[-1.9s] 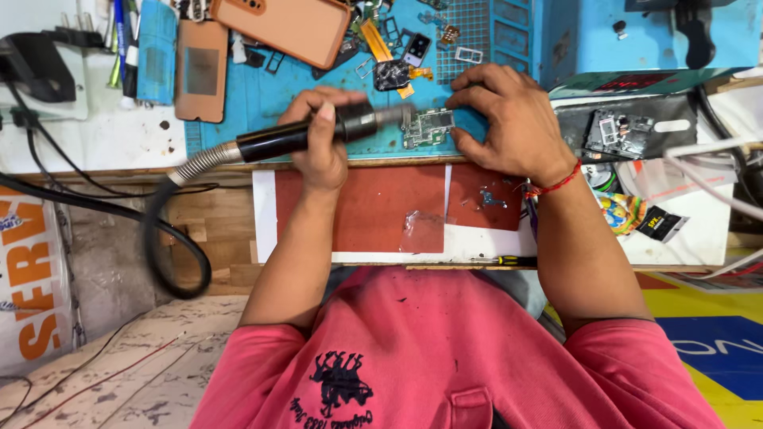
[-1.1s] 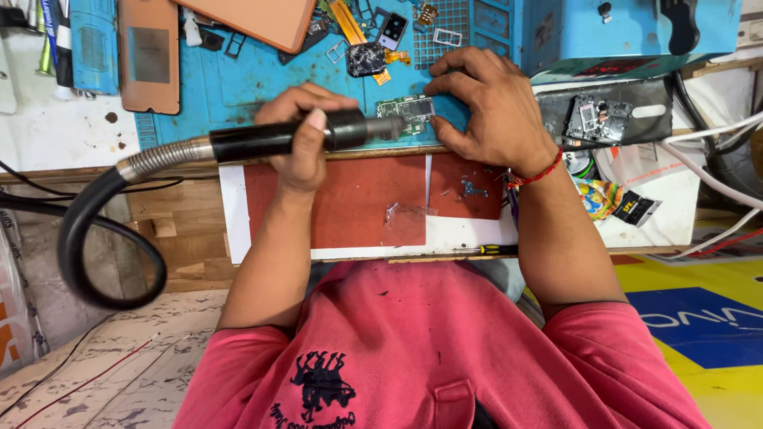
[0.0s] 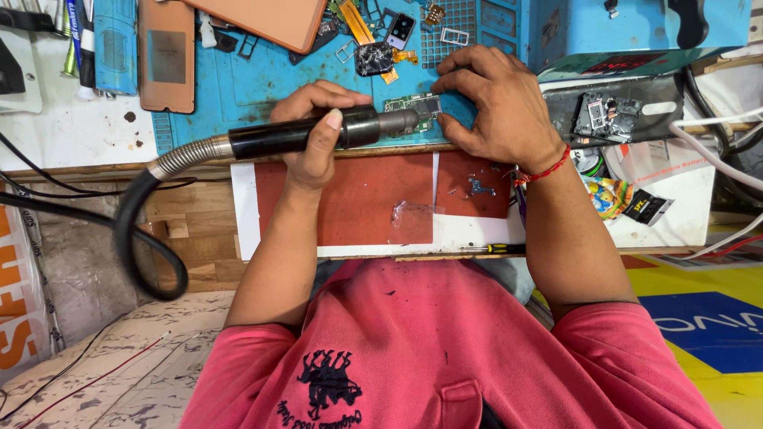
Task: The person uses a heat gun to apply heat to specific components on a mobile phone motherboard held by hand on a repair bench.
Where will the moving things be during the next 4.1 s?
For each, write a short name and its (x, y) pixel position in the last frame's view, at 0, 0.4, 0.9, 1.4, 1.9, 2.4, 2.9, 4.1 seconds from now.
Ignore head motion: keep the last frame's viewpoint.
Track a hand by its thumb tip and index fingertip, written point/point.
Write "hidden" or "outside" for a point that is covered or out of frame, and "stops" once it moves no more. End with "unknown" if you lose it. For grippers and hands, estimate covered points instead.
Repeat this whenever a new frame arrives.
black hot air gun with hose: (296, 135) (291, 134) (285, 136) (297, 136) (316, 149) (312, 140) (299, 145) (297, 154)
left hand: (337, 117)/(346, 109) (327, 107)/(337, 97) (324, 108)/(336, 98) (337, 109)/(346, 97) (362, 136)/(361, 120) (351, 121)/(351, 107) (326, 111)/(327, 93) (334, 126)/(339, 111)

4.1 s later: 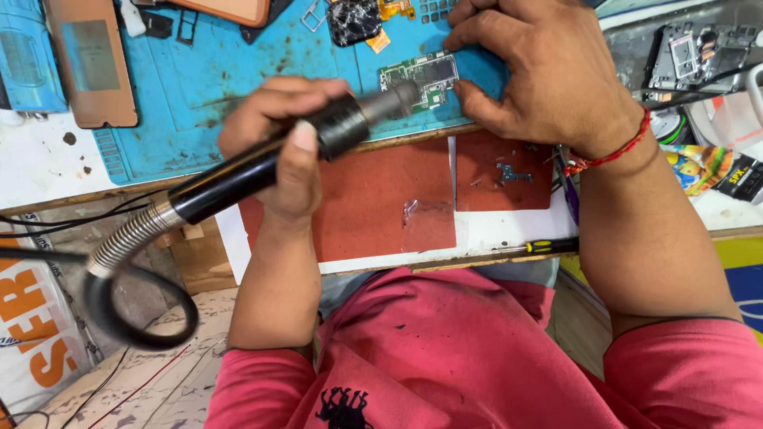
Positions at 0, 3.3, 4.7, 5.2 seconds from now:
black hot air gun with hose: (260, 168) (246, 163) (248, 154) (260, 151)
left hand: (302, 124)/(310, 97) (292, 121)/(296, 92) (292, 113)/(303, 89) (307, 110)/(315, 82)

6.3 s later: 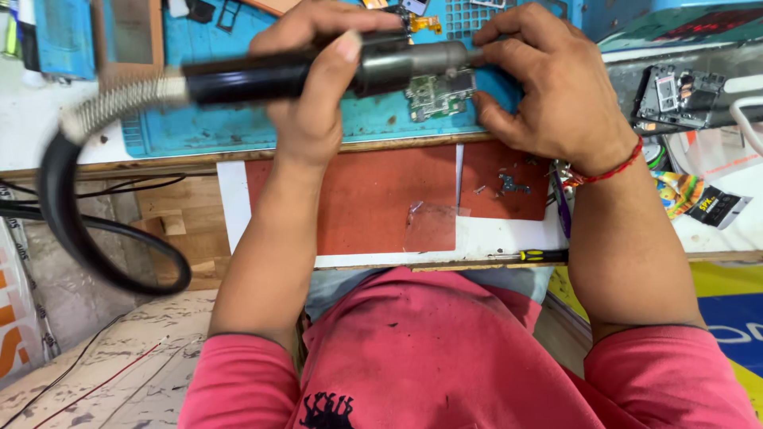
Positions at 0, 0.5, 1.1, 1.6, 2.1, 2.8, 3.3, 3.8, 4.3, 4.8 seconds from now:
black hot air gun with hose: (288, 75) (278, 67) (275, 65) (278, 66) (292, 67) (306, 77) (308, 79) (286, 78) stops
left hand: (345, 46)/(364, 31) (330, 37)/(348, 31) (333, 35)/(350, 34) (338, 30)/(352, 23) (355, 39)/(368, 27) (375, 54)/(384, 33) (380, 60)/(388, 39) (356, 58)/(367, 43) (364, 52)/(371, 37) (354, 46)/(362, 35)
right hand: (482, 97)/(483, 64) (487, 84)/(488, 44) (483, 86)/(488, 51) stops

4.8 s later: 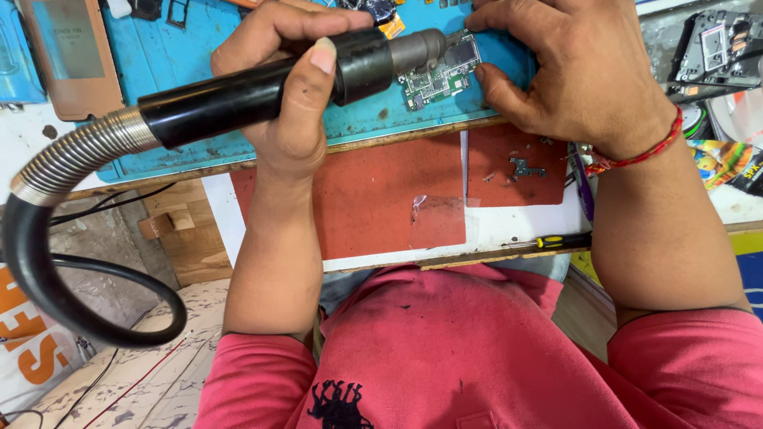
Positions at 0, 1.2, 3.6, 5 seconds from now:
black hot air gun with hose: (256, 95) (267, 97) (242, 83) (265, 86)
left hand: (324, 52)/(337, 32) (344, 52)/(348, 26) (308, 43)/(298, 32) (330, 44)/(345, 32)

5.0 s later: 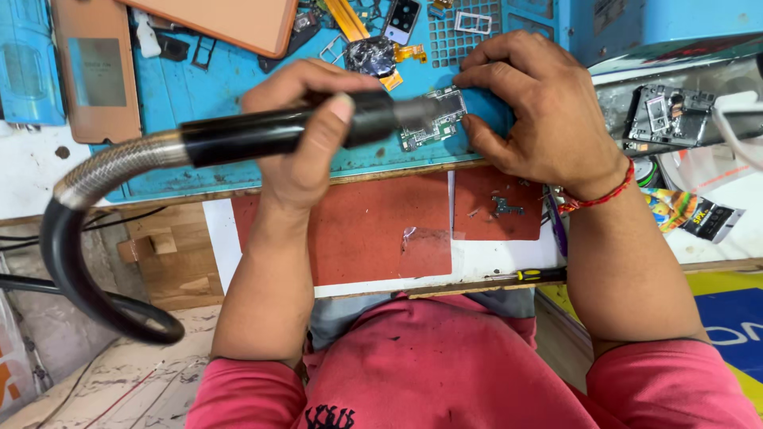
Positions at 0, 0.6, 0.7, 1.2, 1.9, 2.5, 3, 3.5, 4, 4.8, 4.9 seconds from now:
black hot air gun with hose: (279, 131) (286, 132) (273, 125) (265, 130) (258, 123) (279, 135) (278, 136) (281, 136) (285, 138) (278, 135) (288, 145)
left hand: (337, 101)/(349, 90) (350, 109)/(357, 92) (342, 98)/(351, 89) (334, 104)/(346, 97) (326, 93)/(341, 84) (339, 106)/(351, 97) (345, 105)/(354, 92) (351, 112)/(357, 99) (351, 109)/(356, 94) stops

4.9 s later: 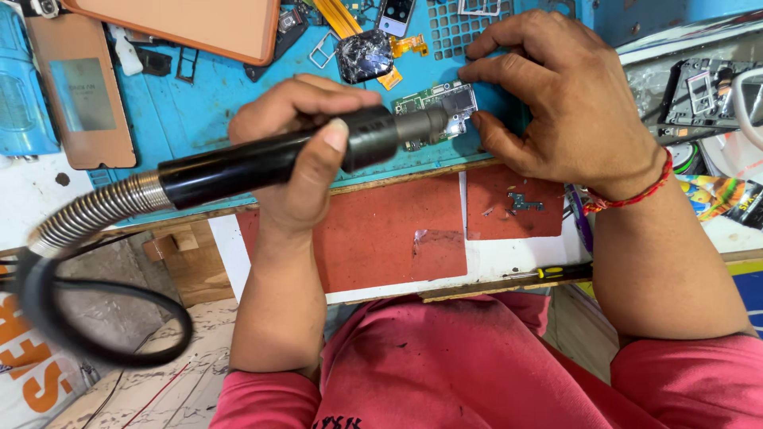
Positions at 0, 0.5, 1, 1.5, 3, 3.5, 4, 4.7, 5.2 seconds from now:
left hand: (330, 120)/(339, 102) (325, 124)/(336, 101) (331, 127)/(341, 104) (327, 132)/(334, 110) (336, 131)/(344, 110) (320, 127)/(334, 107) (328, 130)/(337, 105) (341, 134)/(348, 112) (331, 131)/(336, 96)

